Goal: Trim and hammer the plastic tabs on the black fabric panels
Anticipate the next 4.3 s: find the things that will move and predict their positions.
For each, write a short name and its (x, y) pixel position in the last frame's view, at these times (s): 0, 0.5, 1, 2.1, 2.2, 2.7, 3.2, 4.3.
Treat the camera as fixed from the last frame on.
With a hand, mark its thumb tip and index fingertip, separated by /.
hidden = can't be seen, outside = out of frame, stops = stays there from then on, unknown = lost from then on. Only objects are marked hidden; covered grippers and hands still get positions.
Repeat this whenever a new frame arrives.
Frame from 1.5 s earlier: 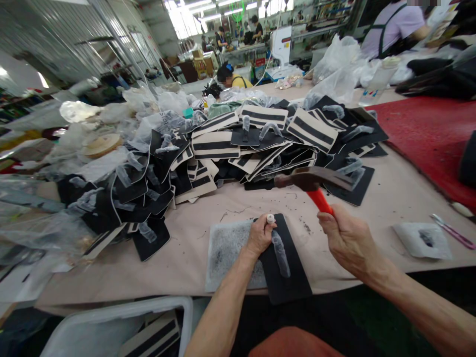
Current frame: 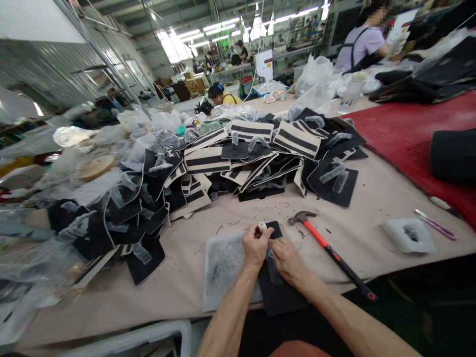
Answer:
claw hammer with red and black handle: (329, 248) (329, 248) (329, 248) (329, 248) (329, 248) (329, 248) (324, 260) (310, 232)
small white-handled punch tool: (263, 228) (257, 233) (227, 225) (255, 226) (256, 226) (260, 228) (265, 229) (266, 229)
black fabric panel with plastic tab and striped back: (277, 269) (271, 273) (260, 249) (278, 268) stops
left hand: (270, 229)/(266, 229) (262, 232)/(261, 233) (234, 224)/(231, 220) (260, 225)/(259, 223) (260, 226)/(259, 223) (266, 230)/(265, 228) (269, 232)/(270, 228) (269, 233)/(272, 230)
right hand: (274, 250)/(265, 248) (268, 252)/(262, 251) (282, 241)/(275, 232) (268, 261)/(271, 250) (268, 261)/(272, 250) (289, 249)/(291, 241) (311, 247)/(313, 250) (301, 229)/(308, 238)

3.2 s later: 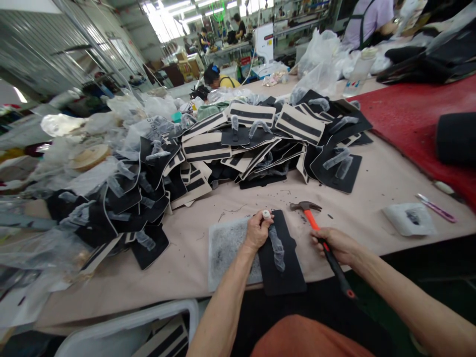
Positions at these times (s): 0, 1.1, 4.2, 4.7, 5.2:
claw hammer with red and black handle: (324, 244) (314, 217) (322, 239) stops
small white-handled punch tool: (266, 215) (268, 215) (236, 223) (233, 223) (230, 223)
left hand: (270, 219)/(271, 214) (271, 220)/(273, 216) (239, 225)/(239, 225) unknown
right hand: (312, 232)/(314, 235) (304, 214)/(310, 223) unknown

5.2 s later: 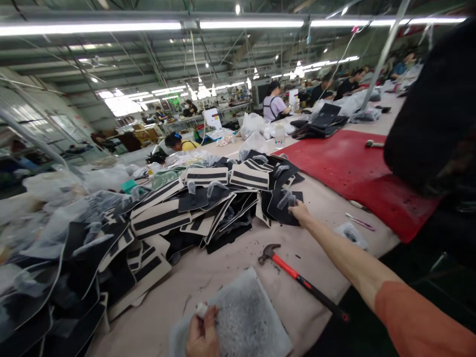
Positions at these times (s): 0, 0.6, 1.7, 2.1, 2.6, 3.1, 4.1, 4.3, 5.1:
claw hammer with red and black handle: (298, 278) (298, 278) (298, 278) (298, 278) (294, 303) (307, 303) (288, 282) (291, 279) (303, 288)
small white-handled punch tool: (202, 311) (207, 310) (231, 281) (235, 282) (245, 283) stops
black fabric panel with plastic tab and striped back: (286, 206) (290, 225) (267, 335) (269, 335) stops
left hand: (210, 307)/(211, 307) (213, 309)/(215, 311) (235, 280)/(235, 277) (239, 281)/(240, 278) (249, 286)/(250, 282) (249, 290)/(251, 284) stops
right hand: (289, 204)/(292, 202) (295, 218)/(298, 219) (255, 323)/(256, 299) (255, 323)/(253, 312) (280, 294)/(280, 282) (306, 306)/(306, 302) (281, 286)/(291, 290) (282, 284)/(291, 290) (261, 319)/(246, 315)

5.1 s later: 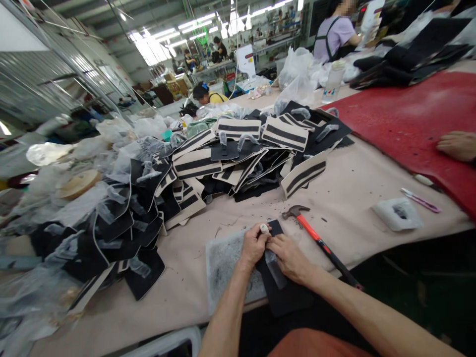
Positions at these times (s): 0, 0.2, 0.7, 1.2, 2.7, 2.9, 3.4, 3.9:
claw hammer with red and black handle: (319, 242) (319, 242) (319, 242) (319, 242) (319, 244) (321, 250) (289, 232) (297, 222)
small white-handled punch tool: (264, 229) (265, 230) (218, 220) (243, 224) (250, 227) (251, 230) (253, 233) (252, 229)
black fabric panel with plastic tab and striped back: (280, 268) (282, 269) (259, 250) (273, 263) (270, 268) stops
left hand: (267, 234)/(270, 228) (271, 230)/(268, 229) (229, 218)/(225, 218) (249, 225)/(248, 223) (254, 230)/(256, 228) (255, 232)/(256, 230) stops
right hand: (275, 254)/(262, 249) (275, 254)/(264, 248) (275, 243)/(269, 234) (265, 259)/(265, 239) (316, 242)/(318, 239) (312, 247)/(315, 248) (282, 233)/(291, 237) (285, 227)/(292, 234)

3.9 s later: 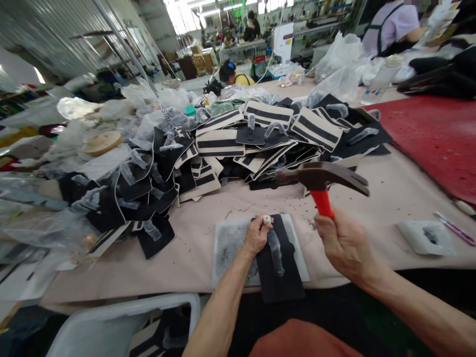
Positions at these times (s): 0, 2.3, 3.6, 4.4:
claw hammer with red and black handle: (329, 222) (335, 245) stops
small white-handled punch tool: (267, 220) (238, 226) (241, 228) (263, 216)
black fabric panel with plastic tab and striped back: (327, 167) (327, 167) (293, 261) (285, 259)
left hand: (270, 227)/(273, 224) (244, 225)/(248, 228) (245, 227)/(244, 227) (268, 217)/(266, 216)
right hand: (313, 225)/(316, 234) (257, 208)/(250, 196) (293, 247)/(291, 242) (274, 242)/(274, 234)

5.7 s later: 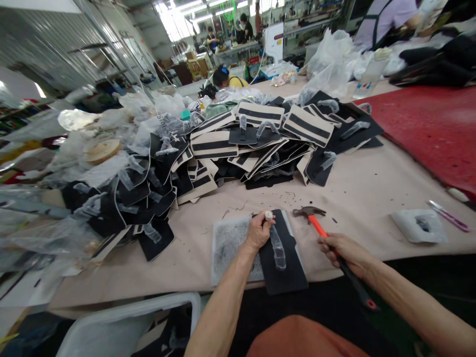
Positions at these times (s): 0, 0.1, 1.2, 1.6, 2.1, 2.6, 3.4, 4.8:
claw hammer with red and black handle: (332, 250) (328, 231) (316, 219) (327, 239) (333, 241) stops
small white-handled punch tool: (269, 216) (267, 215) (266, 214) (267, 215) (268, 213) (231, 202) (256, 211) (267, 215)
black fabric panel with plastic tab and striped back: (282, 253) (282, 253) (282, 253) (282, 253) (280, 253) (264, 235) (278, 253) (280, 253)
left hand: (271, 219)/(272, 215) (271, 219)/(273, 216) (270, 219)/(273, 216) (270, 221)/(273, 211) (275, 213)/(268, 211) (242, 200)/(238, 200) (262, 211)/(260, 210) (270, 220)/(272, 216)
right hand: (320, 237)/(321, 242) (318, 220)/(318, 232) (308, 220)/(315, 228) (308, 233)/(302, 222) (274, 241)/(265, 236) (275, 231)/(271, 224) (265, 237)/(271, 235) (321, 225)/(322, 234)

